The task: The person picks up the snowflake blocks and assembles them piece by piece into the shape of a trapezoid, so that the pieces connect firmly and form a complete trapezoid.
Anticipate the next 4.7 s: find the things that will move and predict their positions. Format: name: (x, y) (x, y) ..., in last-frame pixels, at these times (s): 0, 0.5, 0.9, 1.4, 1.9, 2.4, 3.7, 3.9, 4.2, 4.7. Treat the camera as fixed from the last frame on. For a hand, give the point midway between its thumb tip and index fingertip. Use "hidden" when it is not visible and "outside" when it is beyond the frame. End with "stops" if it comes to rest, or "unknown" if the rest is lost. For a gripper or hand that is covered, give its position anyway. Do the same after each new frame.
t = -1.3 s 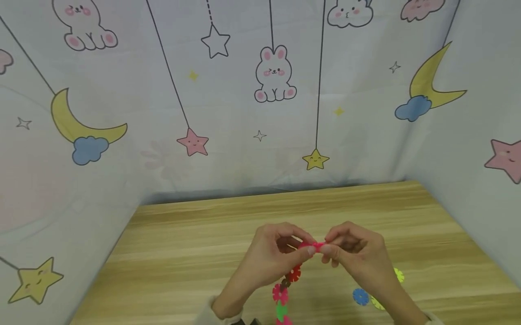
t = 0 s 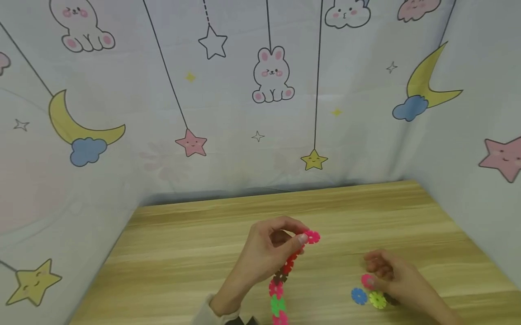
multicolored snowflake block chain: (277, 289) (272, 287) (274, 294) (277, 294) (276, 294) (274, 296) (277, 303) (250, 294) (254, 276) (273, 286)
pink snowflake block: (312, 237) (310, 237) (306, 235) (302, 233) (303, 232) (305, 236) (304, 239) (349, 207) (318, 213) (288, 236)
pink snowflake block: (367, 280) (366, 278) (352, 262) (333, 246) (316, 236) (313, 236) (346, 207) (351, 203) (324, 211) (296, 234)
left hand: (302, 235) (301, 235) (298, 235) (297, 233) (296, 231) (297, 232) (290, 236) (273, 227) (257, 213) (266, 218)
right hand: (358, 265) (353, 274) (341, 258) (324, 243) (307, 232) (304, 237) unknown

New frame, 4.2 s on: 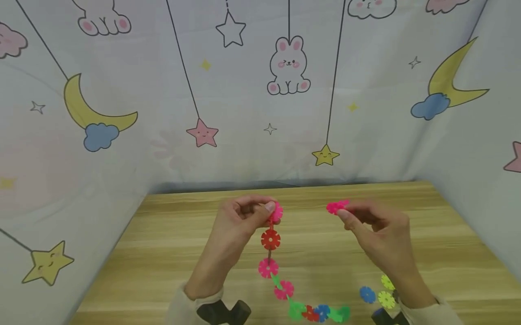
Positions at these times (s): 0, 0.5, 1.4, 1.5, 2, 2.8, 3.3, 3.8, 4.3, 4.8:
multicolored snowflake block chain: (269, 268) (287, 279) (307, 280) (307, 283) (305, 275) (305, 269) (300, 269) (297, 271) (268, 262) (264, 261)
pink snowflake block: (334, 209) (304, 230) (306, 228) (306, 230) (306, 225) (303, 222) (303, 224) (305, 227) (290, 226) (293, 233)
pink snowflake block: (344, 206) (316, 227) (315, 229) (315, 230) (318, 220) (316, 229) (315, 231) (315, 234) (296, 237) (296, 246)
left hand: (272, 205) (281, 211) (290, 214) (292, 215) (287, 211) (283, 208) (286, 208) (291, 214) (281, 205) (288, 208)
right hand: (335, 212) (307, 236) (305, 238) (306, 238) (310, 225) (312, 222) (314, 223) (316, 228) (346, 227) (395, 250)

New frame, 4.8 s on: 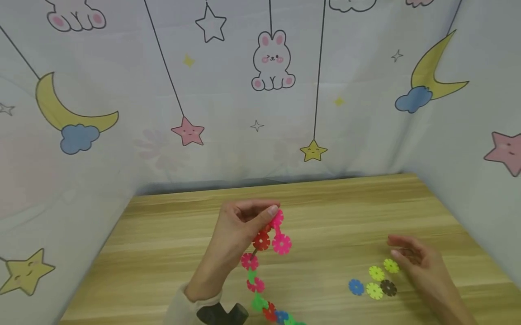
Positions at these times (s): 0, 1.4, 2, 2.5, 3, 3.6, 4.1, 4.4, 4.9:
multicolored snowflake block chain: (250, 261) (253, 273) (265, 270) (272, 269) (280, 272) (278, 267) (294, 287) (290, 281) (286, 271)
pink snowflake block: (278, 231) (277, 230) (276, 222) (278, 220) (284, 220) (275, 229) (268, 237) (259, 230) (256, 227)
pink snowflake block: (282, 244) (283, 239) (285, 232) (286, 227) (292, 226) (289, 228) (282, 236) (277, 229) (275, 227)
yellow snowflake block: (391, 265) (327, 226) (302, 233) (300, 232) (304, 229) (300, 232) (298, 237) (293, 232) (291, 228)
left hand: (273, 206) (264, 211) (260, 208) (261, 209) (268, 212) (283, 213) (290, 238) (284, 230) (283, 229)
right hand: (381, 243) (320, 226) (298, 238) (294, 239) (298, 234) (297, 236) (297, 238) (325, 227) (368, 243)

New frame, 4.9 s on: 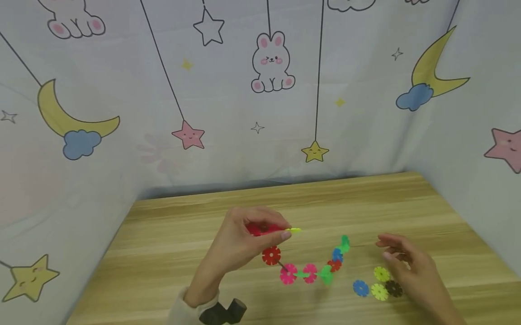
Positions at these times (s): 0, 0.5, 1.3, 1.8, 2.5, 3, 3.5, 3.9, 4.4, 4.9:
multicolored snowflake block chain: (289, 274) (290, 274) (287, 273) (288, 273) (288, 276) (293, 274) (284, 274) (288, 275) (284, 280) (278, 273)
pink snowflake block: (258, 229) (259, 229) (256, 228) (255, 228) (258, 231) (264, 235) (267, 235) hidden hidden hidden
pink snowflake block: (277, 229) (277, 229) (274, 227) (274, 226) (275, 230) (277, 233) (279, 234) (279, 238) (277, 241) (268, 231)
yellow snowflake block: (293, 230) (294, 230) (291, 228) (290, 228) (295, 233) (295, 236) (292, 236) (292, 238) (290, 239) (280, 229)
yellow snowflake block: (381, 274) (380, 273) (356, 237) (324, 233) (307, 238) (304, 237) (301, 236) (301, 241) (299, 244) (291, 233)
left hand: (285, 231) (285, 230) (281, 228) (282, 229) (284, 234) (289, 237) (291, 234) (296, 239) (298, 241) (288, 230)
right hand: (372, 243) (368, 262) (348, 238) (320, 231) (306, 231) (304, 230) (302, 222) (300, 223) (313, 225) (356, 247)

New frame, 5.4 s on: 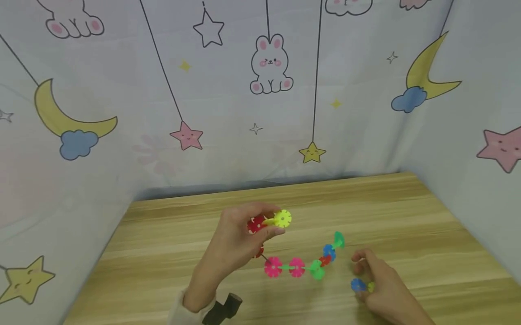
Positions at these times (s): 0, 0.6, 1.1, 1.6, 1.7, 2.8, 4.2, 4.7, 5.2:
multicolored snowflake block chain: (274, 266) (276, 268) (275, 270) (279, 280) (279, 281) (283, 286) (271, 284) (269, 279) (270, 279)
pink snowflake block: (257, 223) (258, 225) (260, 228) (263, 234) (263, 235) (268, 241) stops
yellow snowflake block: (269, 221) (272, 223) (273, 226) (276, 232) (276, 233) (281, 239) (276, 240) stops
yellow snowflake block: (282, 218) (285, 220) (286, 222) (289, 229) (290, 230) (295, 236) (286, 235) stops
blue snowflake block: (358, 285) (351, 266) (354, 248) (321, 234) (317, 232) (305, 233) stops
left hand: (278, 222) (281, 224) (284, 225) (286, 232) (286, 233) (291, 240) stops
right hand: (347, 275) (345, 262) (349, 246) (320, 233) (316, 232) (305, 235) (344, 228) (377, 245) (375, 275)

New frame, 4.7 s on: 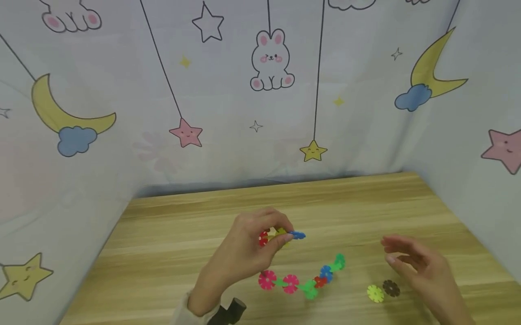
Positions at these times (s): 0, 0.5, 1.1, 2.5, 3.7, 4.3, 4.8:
yellow snowflake block: (273, 237) (275, 237) (272, 238) hidden (262, 238) hidden hidden
yellow snowflake block: (282, 233) (284, 234) (281, 234) (275, 232) hidden (275, 239) (272, 243)
blue snowflake block: (298, 236) (300, 237) (298, 237) (292, 234) (296, 237) (287, 237) (285, 241)
brown snowflake block: (391, 288) (391, 286) (379, 276) (314, 234) (303, 236) (298, 236) (296, 238)
right hand: (378, 246) (376, 277) (365, 272) (309, 233) (301, 232) (297, 223) (303, 222)

